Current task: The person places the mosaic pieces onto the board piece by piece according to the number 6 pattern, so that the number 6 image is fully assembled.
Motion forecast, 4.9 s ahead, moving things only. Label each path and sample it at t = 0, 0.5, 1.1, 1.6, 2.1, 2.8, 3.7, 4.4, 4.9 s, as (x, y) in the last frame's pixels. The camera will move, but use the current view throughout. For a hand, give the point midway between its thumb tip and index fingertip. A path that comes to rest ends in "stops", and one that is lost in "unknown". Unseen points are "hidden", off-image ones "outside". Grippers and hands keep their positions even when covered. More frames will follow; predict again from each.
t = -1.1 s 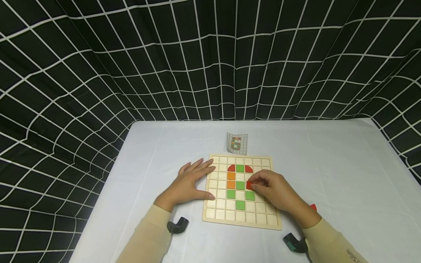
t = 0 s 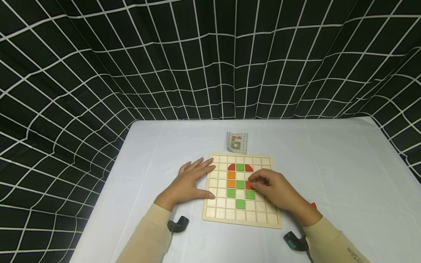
right hand: (255, 183) (254, 183) (257, 176) (265, 169) (278, 161) (290, 164) (306, 184) (310, 196) (313, 201)

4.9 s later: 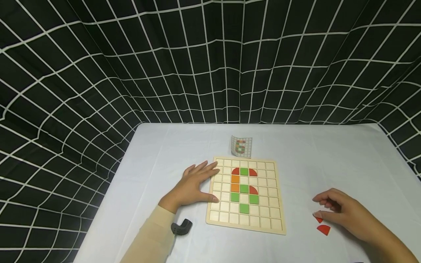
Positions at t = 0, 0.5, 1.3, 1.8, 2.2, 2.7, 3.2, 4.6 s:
red quarter-circle mosaic piece: (318, 217) (318, 217) (318, 214) (319, 212) (322, 211) (323, 207) (318, 199) (279, 204)
right hand: (318, 208) (319, 208) (320, 214) (322, 213) (324, 214) (322, 210) (316, 201) (284, 204)

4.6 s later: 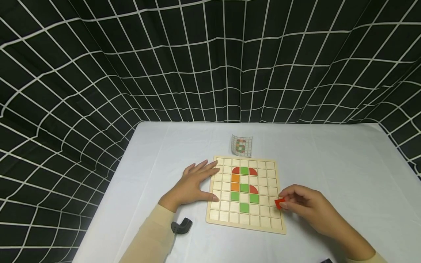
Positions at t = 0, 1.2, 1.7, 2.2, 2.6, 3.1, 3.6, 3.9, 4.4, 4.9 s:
red quarter-circle mosaic piece: (280, 203) (259, 209) (256, 209) stops
right hand: (285, 203) (264, 207) (262, 207) (262, 207) (262, 210) (261, 209) (260, 208) (260, 208) (261, 202) (268, 196)

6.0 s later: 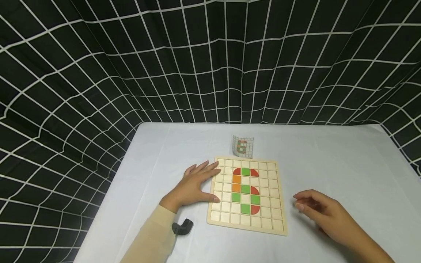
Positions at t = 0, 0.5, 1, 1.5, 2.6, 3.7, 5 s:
red quarter-circle mosaic piece: (324, 232) (324, 232) (324, 232) (327, 232) (326, 231) (320, 227) (299, 204)
right hand: (301, 202) (313, 205) (320, 216) (329, 231) (327, 231) (323, 228) (301, 207)

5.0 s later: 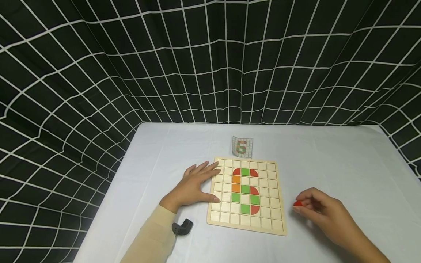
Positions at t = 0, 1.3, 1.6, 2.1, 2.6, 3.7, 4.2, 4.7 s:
red quarter-circle mosaic piece: (299, 204) (275, 195) (269, 194) (257, 196) (251, 201) (242, 197) (236, 197) (235, 203)
right hand: (301, 207) (278, 196) (272, 195) (260, 198) (252, 205) (242, 200) (239, 200) (241, 203)

